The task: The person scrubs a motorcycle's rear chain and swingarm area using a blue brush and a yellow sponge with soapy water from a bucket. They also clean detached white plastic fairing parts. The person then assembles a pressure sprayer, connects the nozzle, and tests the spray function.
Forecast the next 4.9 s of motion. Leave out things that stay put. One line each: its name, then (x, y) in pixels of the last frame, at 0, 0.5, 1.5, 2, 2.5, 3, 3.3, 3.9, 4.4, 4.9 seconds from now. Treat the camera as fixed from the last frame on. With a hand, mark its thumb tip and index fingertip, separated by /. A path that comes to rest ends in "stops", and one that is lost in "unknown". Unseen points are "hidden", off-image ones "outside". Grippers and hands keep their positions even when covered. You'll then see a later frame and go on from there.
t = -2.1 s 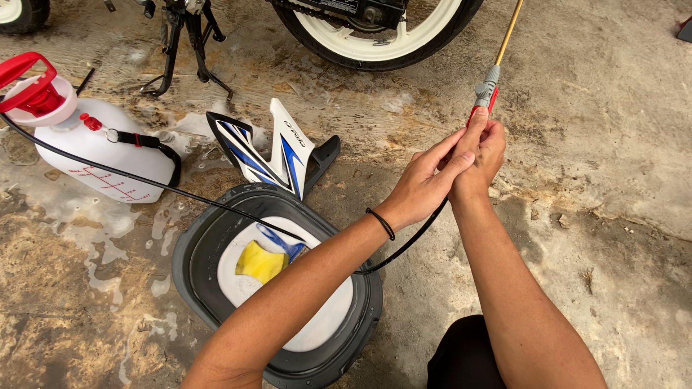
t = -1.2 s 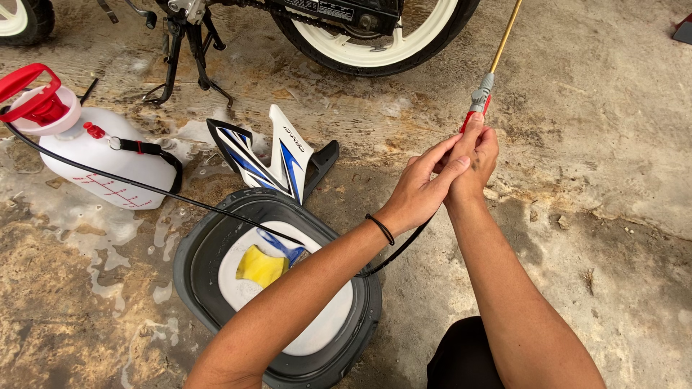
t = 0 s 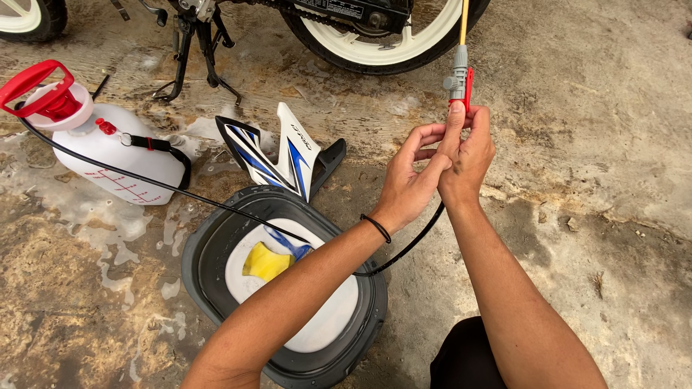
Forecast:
brass spray wand with red trigger handle and hose: (460, 71) (460, 69) (423, 88) (395, 103) (370, 103) (268, 134) (217, 129) (199, 144) (209, 142) (220, 149)
left hand: (449, 159)/(447, 130) (447, 157)/(447, 129) (444, 167)/(433, 154) (443, 175)/(428, 169) (420, 182)/(408, 174) (311, 194)/(309, 197) (265, 194)/(256, 193) (244, 202)/(234, 199) (248, 201)/(237, 196) (255, 200)/(243, 198)
right hand: (457, 106)/(454, 119) (456, 105)/(455, 117) (431, 123)/(428, 131) (414, 137)/(414, 146) (390, 140)/(391, 147) (289, 165)/(295, 169) (243, 161)/(250, 176) (222, 163)/(222, 191) (232, 163)/(228, 191) (242, 169)/(237, 194)

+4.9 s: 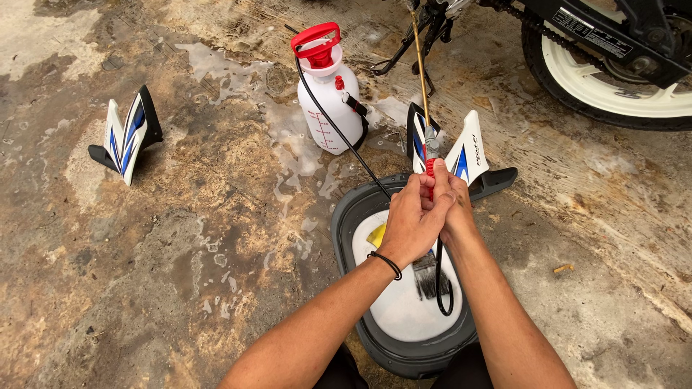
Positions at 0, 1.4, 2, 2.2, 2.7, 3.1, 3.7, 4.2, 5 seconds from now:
brass spray wand with red trigger handle and hose: (430, 137) (630, 128) (674, 141) (614, 148) (641, 154) (682, 159) (686, 163) (582, 164) (640, 170)
left hand: (453, 196)/(437, 188) (575, 251)/(571, 200) (622, 293)/(612, 230) (609, 280)/(591, 230) (596, 273)/(596, 243) (592, 271)/(595, 239) (575, 256)/(568, 229) (572, 255)/(562, 236) (578, 265)/(571, 229)
right hand: (441, 161)/(424, 181) (613, 176)/(564, 176) (671, 186)/(609, 189) (626, 188)/(578, 198) (645, 190)/(595, 198) (663, 196)/(609, 199) (662, 204)/(606, 204) (592, 192)/(555, 204) (636, 204)/(594, 208)

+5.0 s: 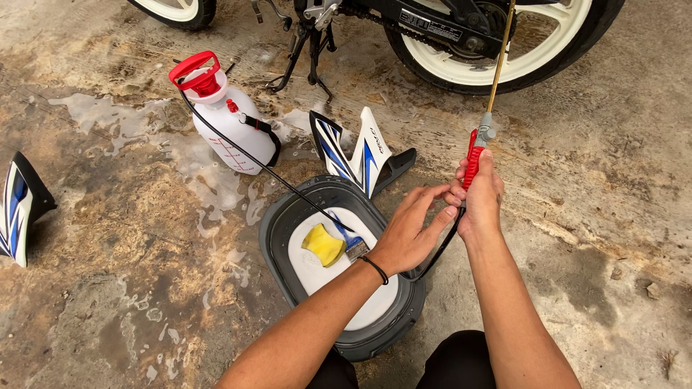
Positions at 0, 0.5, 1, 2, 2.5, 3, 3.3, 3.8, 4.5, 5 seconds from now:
brass spray wand with red trigger handle and hose: (486, 125) (483, 125) (378, 141) (320, 186) (432, 146) (461, 117) (412, 164) (348, 144) (276, 137) (279, 106)
white pressure sprayer tank with red pump handle: (228, 122) (228, 122) (228, 122) (228, 122) (228, 122) (228, 122) (228, 122) (228, 122) (230, 126) (240, 131)
left hand: (454, 211)/(447, 184) (443, 203)/(441, 192) (352, 203)/(355, 204) (288, 228)/(290, 223) (330, 238)/(334, 235) (322, 190)/(325, 192) (307, 169)/(320, 165) (287, 157)/(296, 155) (211, 122)/(209, 115) (233, 96)/(222, 91)
right hand: (491, 152)/(465, 164) (485, 153)/(457, 166) (388, 164)/(375, 182) (333, 209)/(340, 217) (455, 175)/(458, 175) (484, 148)/(488, 147) (431, 187)/(441, 195) (348, 170)/(369, 140) (279, 155)/(292, 156) (263, 133)/(267, 134)

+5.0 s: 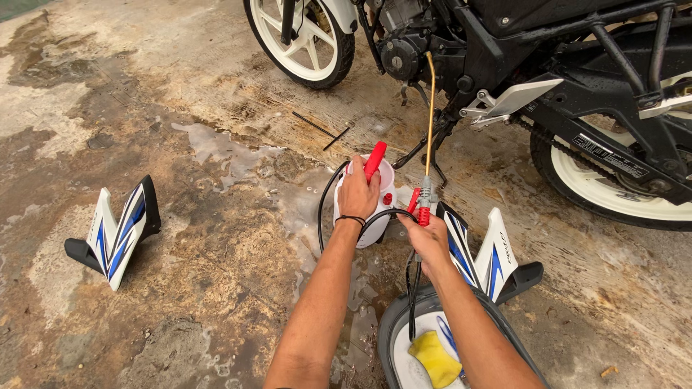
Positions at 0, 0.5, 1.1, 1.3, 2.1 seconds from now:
brass spray wand with red trigger handle and hose: (426, 189) (440, 206) (441, 214) (440, 216) (438, 233)
white pressure sprayer tank with red pump handle: (368, 200) (382, 222) (385, 228) (386, 233) (389, 239)
left hand: (377, 168)/(366, 158) (412, 244)/(396, 234) (382, 245)/(378, 224) (384, 254)/(377, 229) (426, 260)/(415, 264)
right hand: (400, 214)/(402, 214) (415, 220)/(415, 237) (415, 228)/(411, 233) (414, 237)/(418, 235) (423, 258)/(429, 262)

